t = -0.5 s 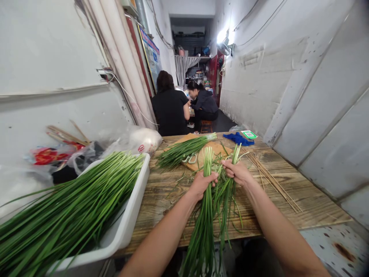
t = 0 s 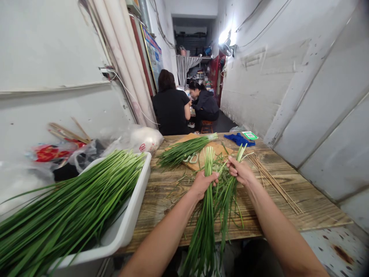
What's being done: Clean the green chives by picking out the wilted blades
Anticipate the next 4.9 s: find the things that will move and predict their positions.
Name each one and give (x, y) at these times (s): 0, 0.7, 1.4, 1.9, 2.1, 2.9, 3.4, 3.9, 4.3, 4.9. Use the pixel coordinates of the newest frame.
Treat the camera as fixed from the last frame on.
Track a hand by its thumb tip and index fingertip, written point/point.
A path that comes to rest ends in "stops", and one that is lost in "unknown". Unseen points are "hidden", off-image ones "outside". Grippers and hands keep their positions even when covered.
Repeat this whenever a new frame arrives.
left hand: (221, 173)/(217, 177) (220, 174)/(217, 177) (220, 174)/(216, 179) (218, 172)/(214, 176) (217, 171)/(213, 176) (217, 173)/(217, 177) (217, 175)/(216, 178) (218, 174)/(217, 178) (218, 173)/(219, 179) (226, 180)/(227, 183)
right hand: (227, 156)/(227, 162) (225, 160)/(230, 164) (224, 161)/(228, 166) (227, 159)/(233, 164) (235, 154)/(239, 161) (226, 160)/(229, 165) (226, 160)/(228, 164) (227, 158)/(231, 164) (228, 157)/(228, 163) (223, 162)/(230, 166)

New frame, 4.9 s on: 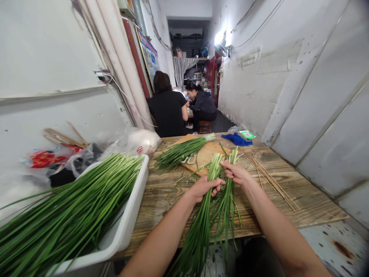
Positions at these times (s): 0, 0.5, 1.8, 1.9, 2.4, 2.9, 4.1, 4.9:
left hand: (223, 180)/(224, 183) (216, 172)/(216, 177) (215, 172)/(214, 177) (215, 172)/(214, 177) (216, 173)/(215, 178) (219, 174)/(219, 177) (216, 171)/(212, 178) (214, 171)/(210, 176)
right hand: (220, 162)/(227, 166) (221, 159)/(223, 164) (231, 153)/(235, 159) (228, 154)/(230, 159) (228, 156)/(232, 160) (222, 156)/(226, 165) (218, 168)/(224, 170) (226, 160)/(229, 159)

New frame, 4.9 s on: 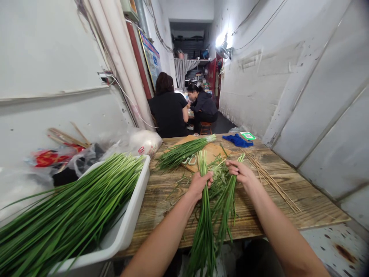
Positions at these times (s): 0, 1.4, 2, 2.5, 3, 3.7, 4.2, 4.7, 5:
left hand: (215, 171)/(211, 177) (214, 172)/(212, 177) (220, 178)/(220, 180) (219, 173)/(217, 177) (217, 172)/(215, 170) (217, 171)/(215, 177) (217, 173)/(215, 175) (215, 171)/(213, 175) (213, 171)/(214, 176)
right hand: (227, 161)/(230, 160) (231, 155)/(234, 158) (224, 157)/(227, 164) (221, 163)/(225, 166) (220, 164)/(225, 167) (220, 164)/(225, 167) (219, 165)/(224, 168) (227, 159)/(230, 160) (224, 159)/(229, 164)

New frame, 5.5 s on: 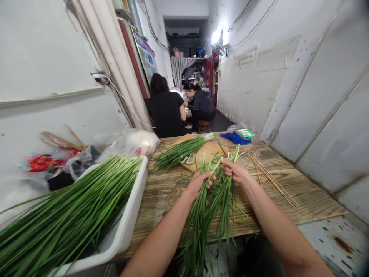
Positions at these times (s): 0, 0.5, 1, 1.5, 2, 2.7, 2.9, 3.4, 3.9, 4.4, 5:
left hand: (213, 172)/(213, 176) (211, 172)/(213, 177) (215, 172)/(214, 175) (216, 172)/(213, 174) (214, 170)/(212, 171) (212, 169)/(210, 173) (212, 169)/(209, 170) (214, 170)/(212, 175) (210, 172)/(210, 171) stops
right hand: (219, 160)/(224, 162) (220, 157)/(225, 164) (219, 160)/(224, 164) (222, 159)/(225, 160) (215, 168)/(218, 169) (223, 160)/(229, 162) (225, 155)/(230, 161) (216, 166)/(218, 165) (215, 165)/(219, 166) (217, 165)/(222, 167) (222, 157)/(227, 160)

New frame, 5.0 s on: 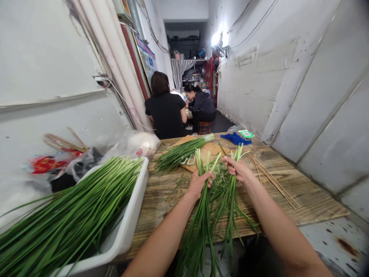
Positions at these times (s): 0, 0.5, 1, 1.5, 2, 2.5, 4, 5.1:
right hand: (223, 158)/(227, 161) (214, 164)/(223, 168) (216, 164)/(221, 168) (228, 158)/(236, 161) (226, 157)/(234, 161) (223, 159)/(227, 159) (222, 161)/(229, 164) (225, 160)/(229, 161)

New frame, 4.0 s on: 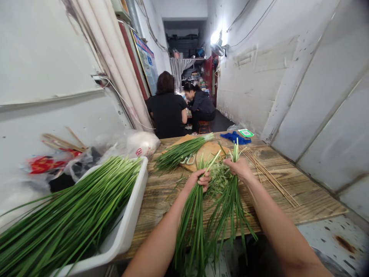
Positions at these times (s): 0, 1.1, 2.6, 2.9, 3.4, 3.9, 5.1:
bunch of green chives: (195, 210) (200, 210) (206, 211) stops
left hand: (207, 169)/(209, 169) (210, 168)/(209, 172) (213, 169)/(213, 172) (213, 169)/(212, 173) (215, 171)/(211, 177) (214, 170)/(210, 176) (213, 169)/(213, 172)
right hand: (222, 160)/(229, 163) (224, 159)/(228, 160) (217, 162)/(222, 164) (219, 161)/(222, 164) (225, 154)/(229, 160) (218, 165)/(219, 159) (219, 159)/(224, 165)

